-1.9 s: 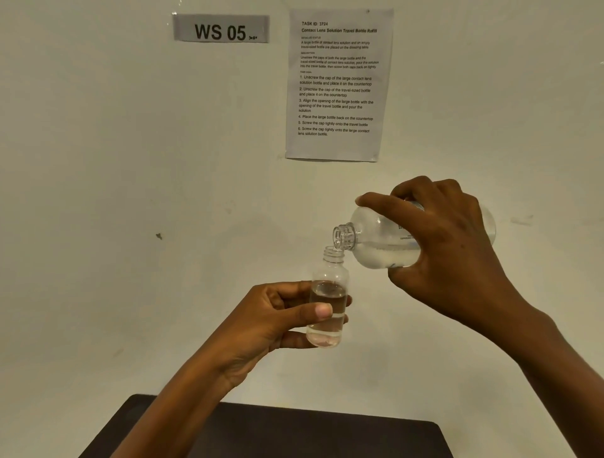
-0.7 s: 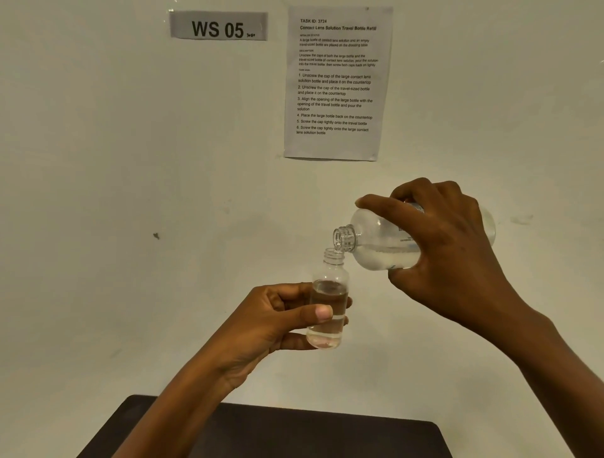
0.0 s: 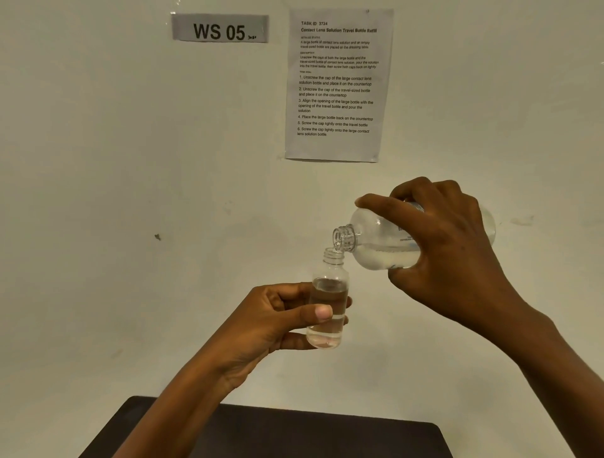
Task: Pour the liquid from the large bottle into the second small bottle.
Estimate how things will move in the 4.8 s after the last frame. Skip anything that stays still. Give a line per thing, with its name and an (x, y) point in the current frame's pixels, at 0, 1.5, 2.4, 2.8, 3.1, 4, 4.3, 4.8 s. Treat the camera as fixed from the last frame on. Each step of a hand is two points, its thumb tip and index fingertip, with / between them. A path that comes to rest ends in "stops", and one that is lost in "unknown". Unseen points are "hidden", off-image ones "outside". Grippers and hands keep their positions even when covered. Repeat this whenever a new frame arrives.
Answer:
large clear bottle with blue label: (413, 235) (416, 231) (416, 232) (417, 232) (417, 231) (413, 233) (413, 235) (411, 248)
small clear bottle: (328, 298) (326, 298) (328, 299) (328, 299) (327, 300) (324, 301) (324, 302) (326, 312)
left hand: (327, 312)/(341, 287) (326, 311)/(340, 284) (326, 312)/(339, 285) (328, 313)/(341, 286) (326, 312)/(340, 285) (322, 314)/(336, 287) (323, 316)/(337, 289) (324, 324)/(337, 298)
right hand: (390, 264)/(362, 201) (391, 261)/(361, 197) (390, 263)/(362, 198) (389, 265)/(364, 198) (387, 267)/(362, 197) (384, 267)/(359, 201) (385, 272)/(359, 204) (386, 278)/(360, 215)

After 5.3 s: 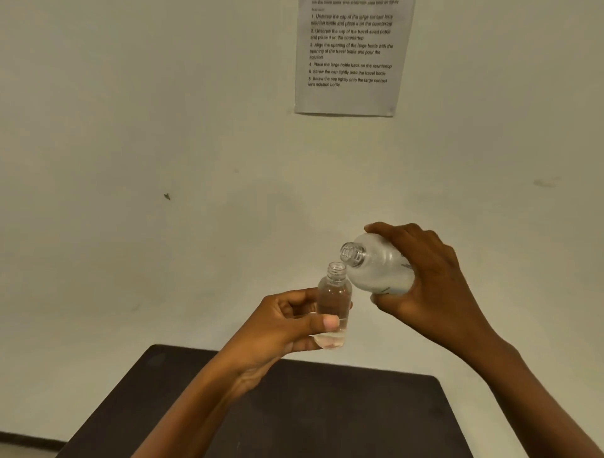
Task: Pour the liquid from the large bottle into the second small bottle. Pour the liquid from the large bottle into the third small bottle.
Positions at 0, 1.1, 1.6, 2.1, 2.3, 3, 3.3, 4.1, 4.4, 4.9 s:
large clear bottle with blue label: (389, 267) outside outside outside outside outside outside (382, 348) (402, 273) (407, 194)
small clear bottle: (333, 306) outside outside outside outside outside outside outside hidden hidden
small pale amber-tinted bottle: hidden outside outside outside outside outside outside (294, 338) (320, 273) (336, 235)
left hand: (337, 322)/(341, 292) outside outside outside outside outside outside (301, 336)/(291, 315) (328, 270)/(320, 247) (343, 229)/(348, 209)
right hand: (367, 297)/(367, 228) outside outside outside outside outside outside (362, 348)/(388, 311) (378, 273)/(410, 230) (374, 224)/(404, 154)

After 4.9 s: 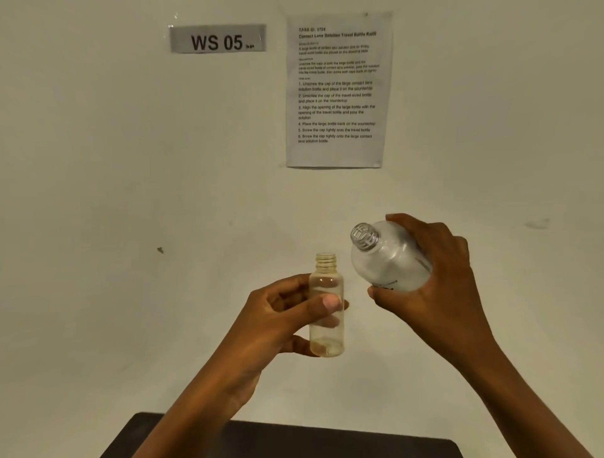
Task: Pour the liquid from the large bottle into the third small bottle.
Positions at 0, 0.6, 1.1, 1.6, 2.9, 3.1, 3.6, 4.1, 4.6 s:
large clear bottle with blue label: (396, 259) (392, 247) (396, 246) (401, 243) (403, 236) stops
left hand: (333, 303)/(338, 275) (336, 305)/(342, 275) (337, 309)/(343, 279) (333, 306)/(344, 280) (335, 306)/(346, 280) stops
right hand: (366, 288)/(390, 221) (373, 276)/(369, 207) (372, 273)/(368, 207) (375, 272)/(364, 206) (381, 264)/(363, 202) (381, 264)/(363, 201) (383, 264)/(364, 202) stops

